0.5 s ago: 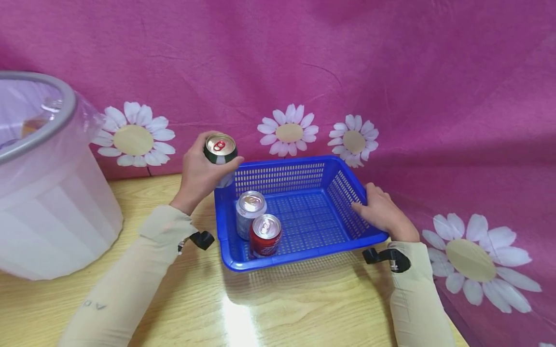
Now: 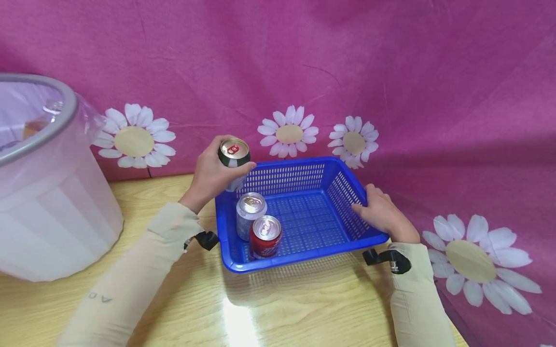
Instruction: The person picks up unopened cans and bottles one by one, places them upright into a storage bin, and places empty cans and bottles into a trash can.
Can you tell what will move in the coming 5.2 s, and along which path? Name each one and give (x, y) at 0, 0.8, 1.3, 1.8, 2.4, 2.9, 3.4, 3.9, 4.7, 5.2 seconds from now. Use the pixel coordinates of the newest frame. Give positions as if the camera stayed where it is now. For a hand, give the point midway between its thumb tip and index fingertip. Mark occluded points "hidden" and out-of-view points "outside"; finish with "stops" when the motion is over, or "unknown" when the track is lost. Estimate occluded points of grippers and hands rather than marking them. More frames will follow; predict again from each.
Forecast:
dark green and white can with gold top and red tab: (235, 163) (241, 175) (245, 178) (245, 180) (246, 183) (246, 183) (246, 184) stops
left hand: (249, 153) (256, 168) (258, 175) (259, 178) (259, 180) (259, 181) (259, 182) (260, 182) (262, 180) (253, 173)

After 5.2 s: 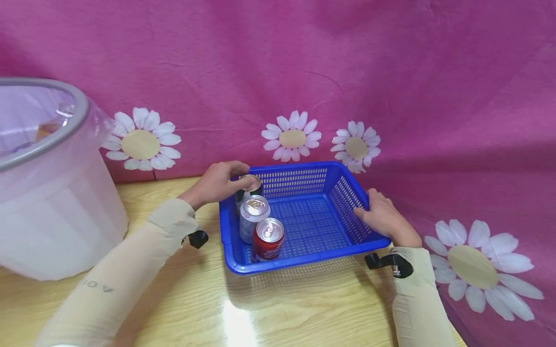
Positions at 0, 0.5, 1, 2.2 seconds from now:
left hand: (257, 176) (244, 172) (232, 172) (178, 181)

